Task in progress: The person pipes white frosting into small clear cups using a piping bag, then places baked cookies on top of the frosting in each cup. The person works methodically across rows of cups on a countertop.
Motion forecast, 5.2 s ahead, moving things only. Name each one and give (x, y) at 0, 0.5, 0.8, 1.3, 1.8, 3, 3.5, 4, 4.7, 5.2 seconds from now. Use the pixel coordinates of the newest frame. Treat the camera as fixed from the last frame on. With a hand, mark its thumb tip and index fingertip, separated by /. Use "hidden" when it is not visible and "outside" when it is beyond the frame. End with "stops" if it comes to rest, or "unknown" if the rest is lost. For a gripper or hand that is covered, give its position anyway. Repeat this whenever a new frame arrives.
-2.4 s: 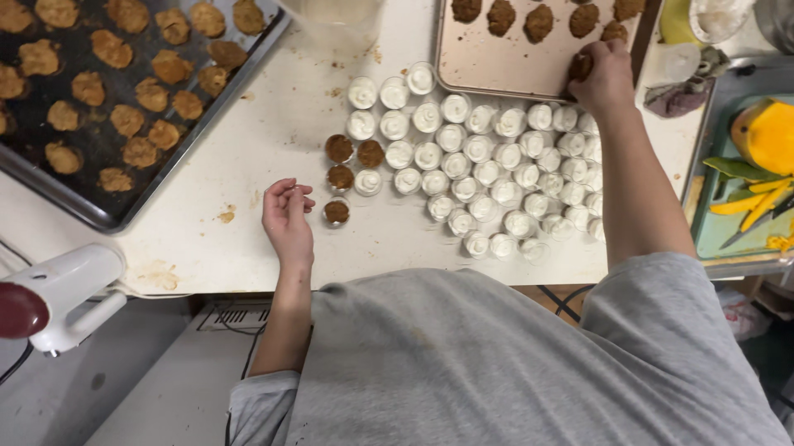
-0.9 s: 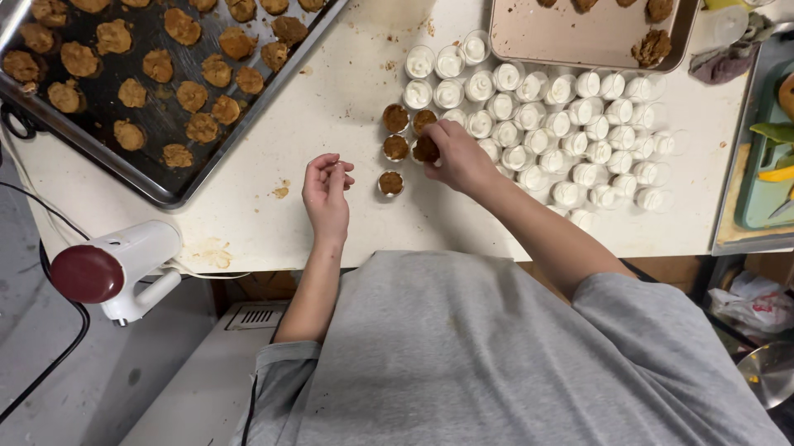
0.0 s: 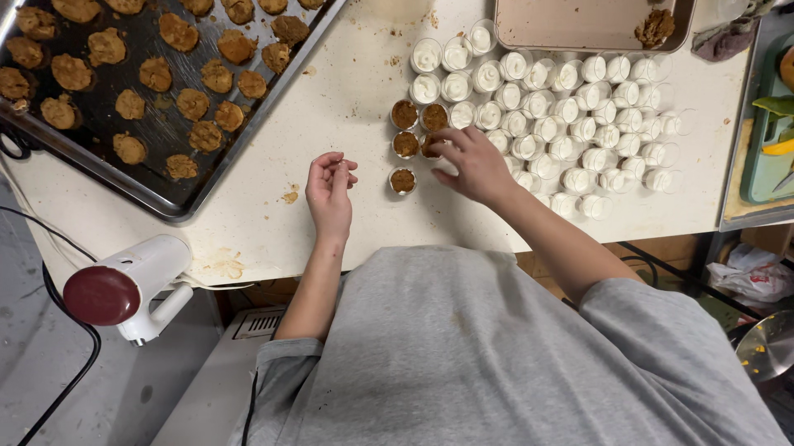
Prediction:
round brown cookie: outside outside outside outside outside (461, 72) (428, 103) (425, 99) (424, 97) (430, 100)
right hand: (437, 171)/(430, 149) (434, 175)/(436, 155) (436, 175)/(435, 155) (576, 4)/outside (581, 7)/outside (459, 90)/(457, 64) (441, 124)/(421, 95) (442, 130)/(436, 107) (429, 133)/(424, 106) (546, 6)/outside

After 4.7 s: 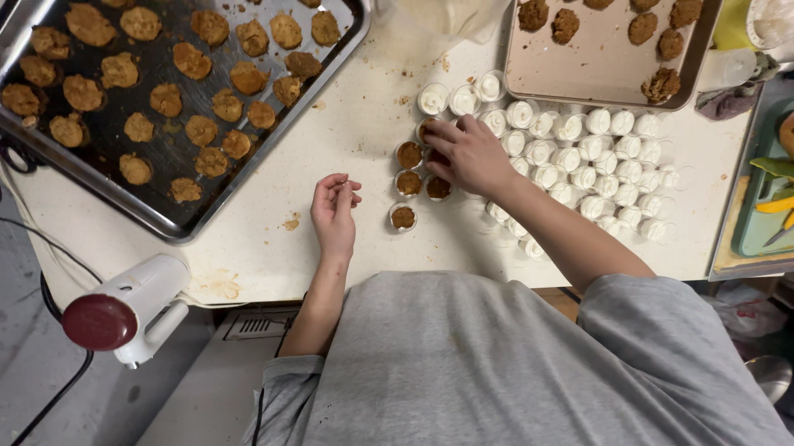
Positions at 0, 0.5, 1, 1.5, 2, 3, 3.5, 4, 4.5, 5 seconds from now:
round brown cookie: (564, 26) (571, 27) (569, 30) (445, 97) (433, 101) stops
round brown cookie: (532, 15) (532, 15) (532, 15) (532, 15) (532, 15) (532, 15) (527, 20) (525, 33) (472, 100) (466, 104)
left hand: (346, 186)/(346, 179) (349, 180)/(350, 173) (351, 181)/(351, 174) (352, 181)/(351, 173) (351, 183)/(350, 176) (351, 183)/(351, 176) (354, 177)/(354, 170) stops
right hand: (431, 165)/(428, 138) (555, 45)/(579, 17) (559, 37)/(568, 19) (445, 115)/(440, 88) (442, 122)/(436, 95) (444, 128)/(445, 117) (512, 33)/(537, 11) (521, 45)/(526, 26) (467, 113)/(464, 94) (462, 118)/(462, 101)

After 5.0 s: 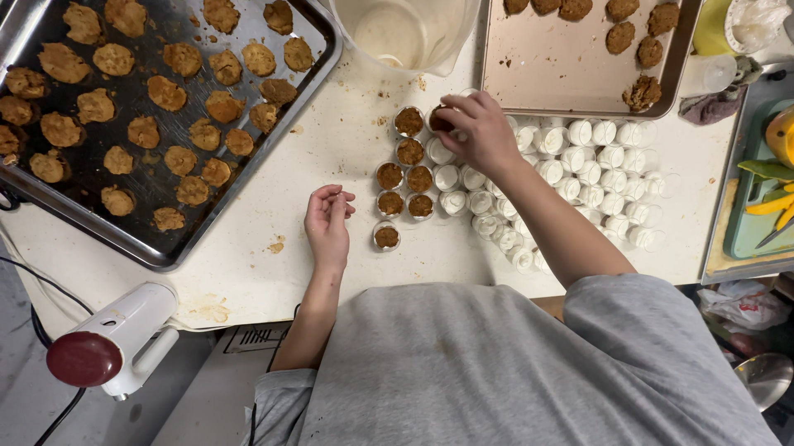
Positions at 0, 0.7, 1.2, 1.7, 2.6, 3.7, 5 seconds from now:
round brown cookie: (515, 5) (515, 5) outside (499, 23) (465, 104) stops
right hand: (440, 133)/(439, 116) (443, 141)/(443, 128) (508, 9)/outside (497, 43)/(502, 16) (461, 124)/(461, 95) (466, 132)/(469, 116) (527, 22)/outside

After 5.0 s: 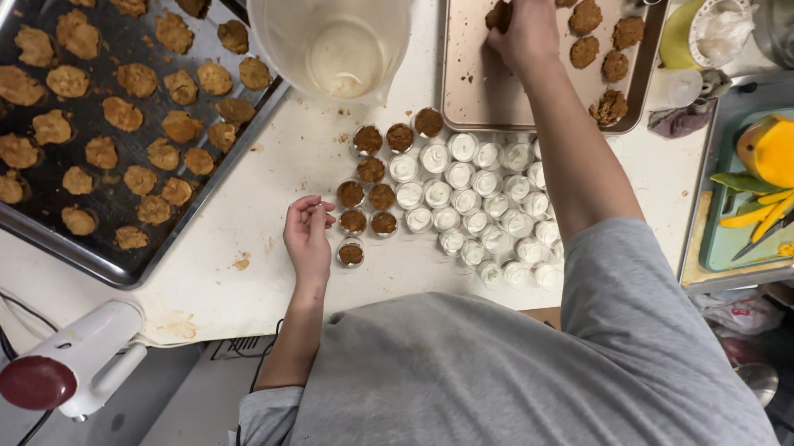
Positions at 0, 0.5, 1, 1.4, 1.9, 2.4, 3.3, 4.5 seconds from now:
round brown cookie: (499, 17) (404, 169) (399, 164) (393, 164) (391, 165) (396, 153) stops
round brown cookie: (584, 51) (584, 51) (584, 51) (584, 51) (584, 51) (584, 51) (572, 47) (416, 180)
right hand: (496, 31)/(507, 4) (411, 179)/(412, 151) (411, 171)/(408, 150) (404, 183)/(402, 160) (399, 183)/(399, 159) (437, 156)/(437, 137) (567, 54)/(591, 31) (426, 182)/(421, 160)

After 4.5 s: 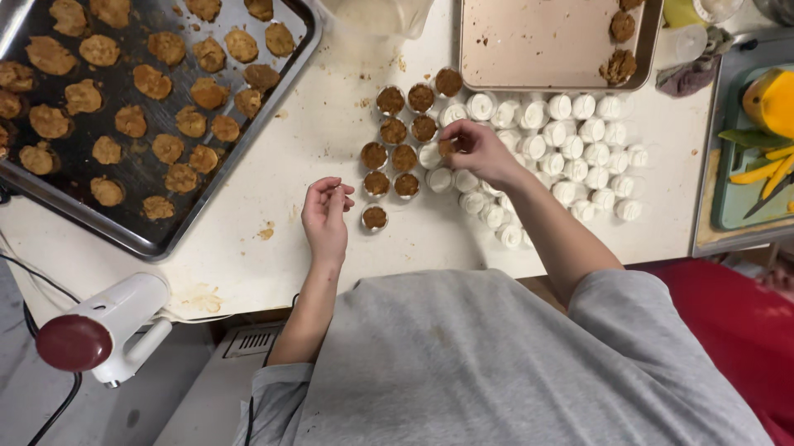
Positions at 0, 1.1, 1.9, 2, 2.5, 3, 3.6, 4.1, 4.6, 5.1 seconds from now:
round brown cookie: (447, 147) (430, 150) (433, 144) stops
round brown cookie: (622, 26) (622, 26) (622, 26) (622, 26) (604, 29) (520, 98) (439, 168) (436, 162) (436, 164) (441, 173)
right hand: (450, 159)/(444, 139) (445, 170)/(442, 162) (464, 153)/(462, 140) (511, 115)/(515, 102) (589, 42)/(601, 26) (510, 111)/(512, 93) (438, 180)/(433, 157) (441, 184)/(444, 168) (436, 187)/(439, 176) (591, 63)/(603, 50)

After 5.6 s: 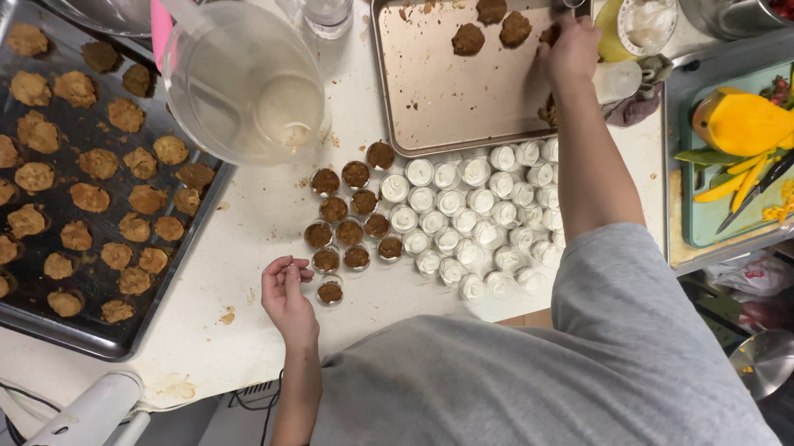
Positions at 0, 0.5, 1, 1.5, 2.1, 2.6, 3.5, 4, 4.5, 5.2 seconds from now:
round brown cookie: (551, 36) (541, 49) (478, 119) (391, 191) (385, 195) stops
round brown cookie: (468, 40) (468, 40) (468, 40) (468, 40) hidden hidden (457, 51) (456, 55) (443, 94) (452, 95)
right hand: (540, 51)/(556, 26) (539, 62)/(547, 40) (476, 120)/(475, 107) (399, 200)/(391, 173) (396, 209)/(390, 191) (395, 209)/(395, 193) (462, 67)/(465, 36) (470, 71)/(464, 47) (442, 100)/(446, 74) (445, 104)/(456, 79)

